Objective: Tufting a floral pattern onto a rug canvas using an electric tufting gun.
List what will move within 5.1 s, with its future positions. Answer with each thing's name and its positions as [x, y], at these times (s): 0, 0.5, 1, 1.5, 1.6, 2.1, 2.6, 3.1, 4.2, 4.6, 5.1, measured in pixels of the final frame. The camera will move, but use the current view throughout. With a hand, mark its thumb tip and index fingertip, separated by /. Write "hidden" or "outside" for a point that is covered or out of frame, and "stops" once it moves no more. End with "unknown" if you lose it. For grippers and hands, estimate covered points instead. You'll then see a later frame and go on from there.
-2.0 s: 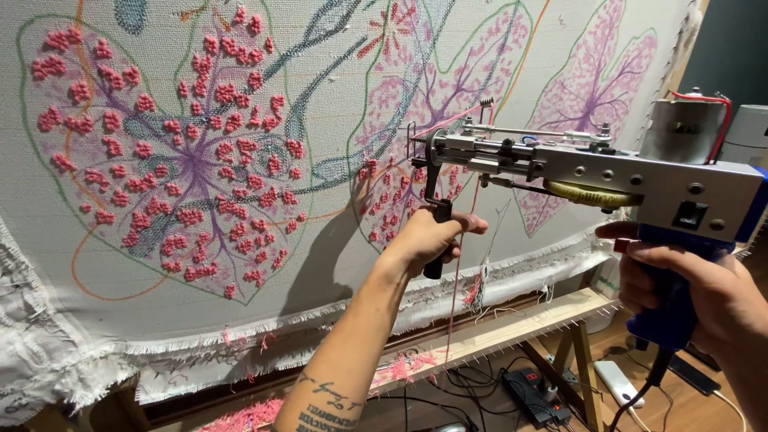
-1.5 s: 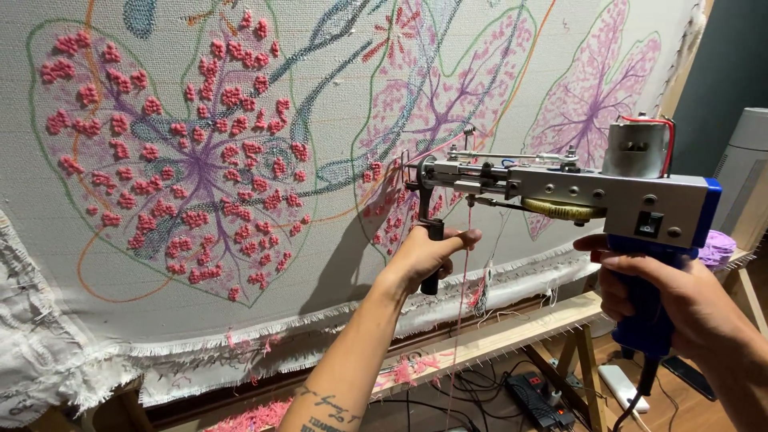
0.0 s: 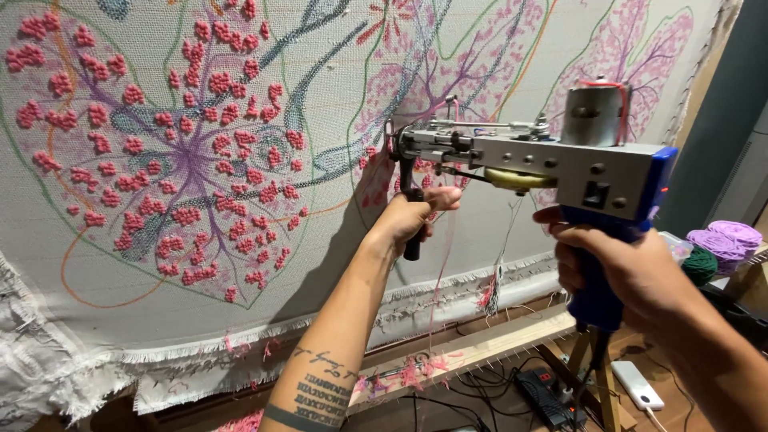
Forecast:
silver and blue electric tufting gun: [554, 168] [627, 186] [630, 197] [613, 205] [630, 206] [624, 205] [608, 204] [589, 201] [538, 171] [591, 177] [625, 193]
left hand: [453, 198]/[454, 197] [486, 226]/[486, 233] [488, 235]/[474, 244] [479, 238]/[472, 241] [437, 211]/[424, 220] [390, 136]/[388, 137] [451, 226]/[419, 231] [453, 231]/[452, 237] [427, 199]/[431, 210] [459, 216]/[474, 207] [484, 242]/[485, 249]
right hand: [563, 235]/[542, 225] [653, 261]/[615, 242] [654, 271]/[616, 253] [638, 274]/[603, 257] [658, 278]/[621, 264] [646, 275]/[614, 265] [628, 273]/[611, 269] [610, 271]/[581, 254] [544, 241]/[537, 241] [608, 248]/[583, 237] [653, 270]/[614, 250]

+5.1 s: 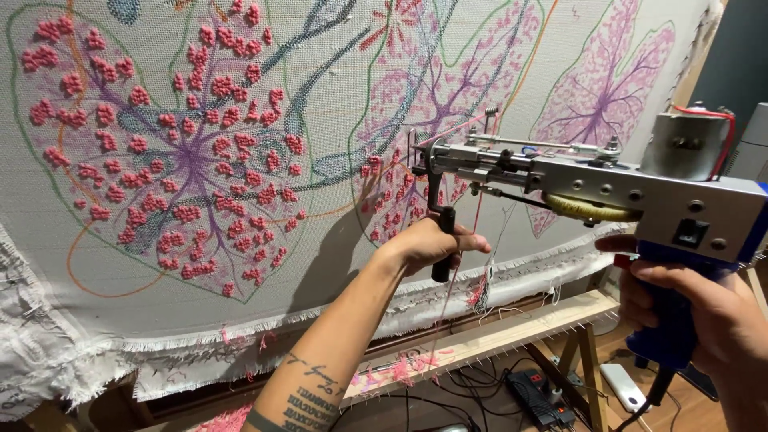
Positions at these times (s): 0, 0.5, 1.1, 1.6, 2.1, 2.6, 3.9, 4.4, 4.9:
silver and blue electric tufting gun: [622, 198] [592, 199] [537, 188] [536, 174] [579, 173] [639, 198] [651, 208] [611, 208] [601, 201]
left hand: [485, 242]/[486, 249] [475, 244]/[482, 244] [457, 212]/[456, 215] [455, 200]/[454, 202] [460, 193]/[480, 197] [488, 239]/[497, 243] [495, 201]/[499, 206] [490, 226]/[488, 237] [488, 221]/[484, 239]
right hand: [647, 272]/[611, 253] [611, 268]/[584, 253] [546, 249]/[533, 248] [543, 239]/[533, 237] [598, 240]/[596, 255] [661, 274]/[620, 259] [673, 280]/[629, 267] [630, 275]/[601, 259] [619, 268]/[599, 266]

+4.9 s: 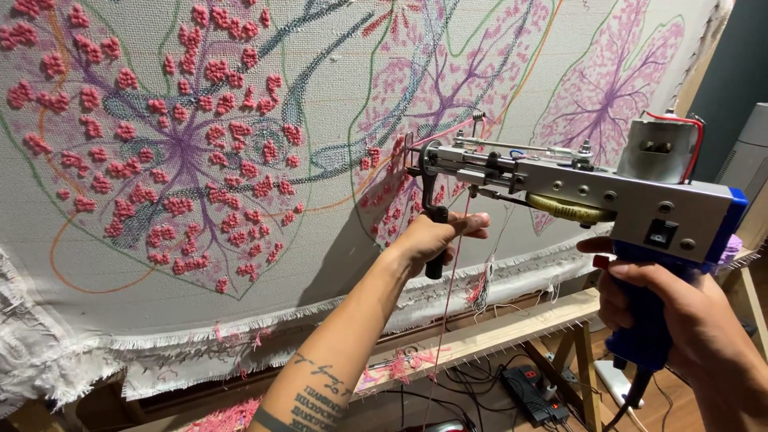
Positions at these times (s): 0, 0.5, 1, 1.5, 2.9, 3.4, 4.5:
silver and blue electric tufting gun: [602, 199] [538, 183] [540, 173] [574, 186] [603, 196] [617, 199] [617, 207]
left hand: [486, 219]/[482, 236] [453, 201]/[450, 209] [456, 188]/[454, 201] [460, 202]/[469, 203] [403, 147]/[394, 149] [430, 169]/[410, 167] [483, 199]/[463, 201]
right hand: [619, 268]/[598, 265] [544, 253]/[527, 244] [546, 240]/[534, 237] [587, 257]/[572, 255] [611, 258]/[571, 235] [624, 262]/[581, 235] [626, 268]/[582, 249]

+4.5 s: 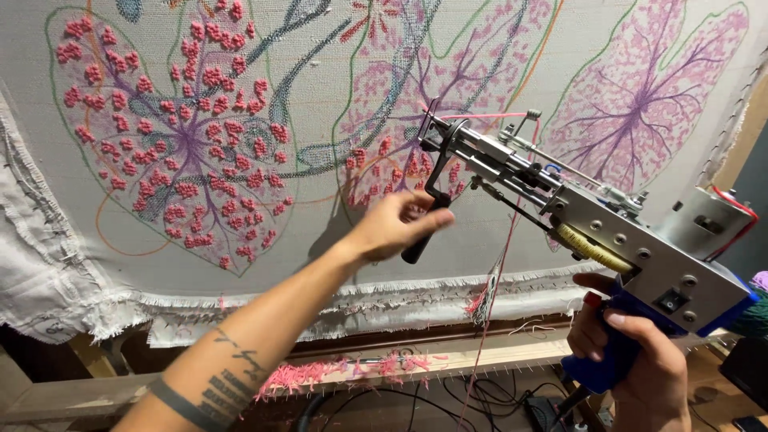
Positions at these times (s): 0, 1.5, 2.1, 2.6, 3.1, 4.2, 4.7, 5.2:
silver and blue electric tufting gun: [612, 242] [604, 278] [612, 283] [600, 275] [590, 265] [577, 227] [542, 218] [497, 198]
left hand: [447, 216]/[440, 215] [468, 269]/[486, 267] [473, 279]/[500, 259] [450, 274]/[474, 271] [457, 250]/[464, 253] [419, 221]/[433, 227] [410, 210]/[424, 220] [399, 189]/[409, 206]
right hand: [617, 317]/[577, 284] [622, 347]/[584, 315] [627, 351]/[588, 319] [614, 349]/[578, 317] [603, 344]/[580, 319] [584, 317]/[562, 291] [542, 299]/[527, 273] [481, 273]/[476, 258]

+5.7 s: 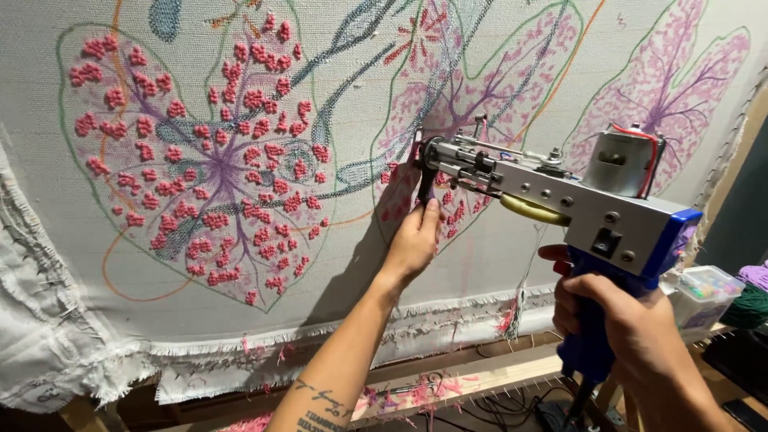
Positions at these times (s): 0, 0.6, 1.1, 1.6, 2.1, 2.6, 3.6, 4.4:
silver and blue electric tufting gun: [564, 204] [661, 227] [650, 231] [639, 236] [646, 244] [653, 244] [621, 221] [562, 197]
left hand: [434, 202]/[442, 222] [497, 243]/[509, 246] [492, 238]/[506, 241] [491, 260]/[500, 263] [492, 240]/[506, 242] [492, 250]/[510, 246] [506, 240]/[500, 246] [479, 213]/[477, 214]
right hand: [572, 278]/[550, 262] [682, 323]/[642, 293] [671, 320]/[633, 291] [665, 321]/[635, 302] [659, 327]/[622, 303] [665, 327]/[623, 301] [639, 301]/[609, 275] [570, 275]/[556, 263]

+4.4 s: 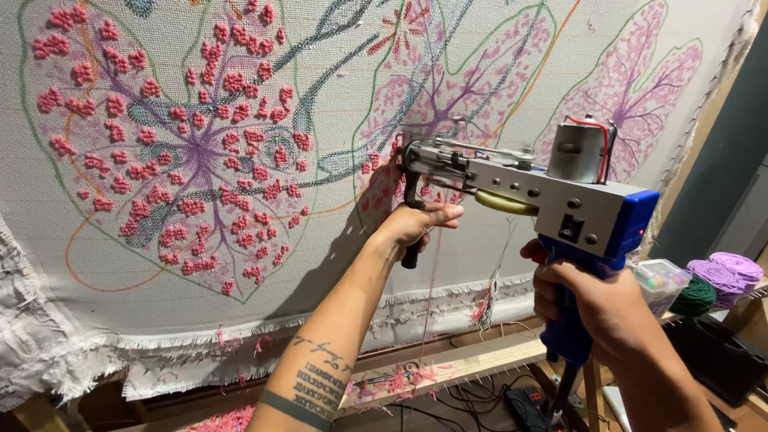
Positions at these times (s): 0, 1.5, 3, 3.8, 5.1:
silver and blue electric tufting gun: [535, 196] [632, 241] [596, 247] [596, 261] [591, 244]
left hand: [457, 212]/[456, 214] [472, 214]/[439, 240] [455, 228]/[440, 210] [449, 284]/[483, 268] [479, 236]/[476, 233]
right hand: [544, 269]/[530, 258] [643, 328]/[599, 296] [609, 316]/[566, 291] [618, 327]/[573, 301] [609, 313]/[575, 290]

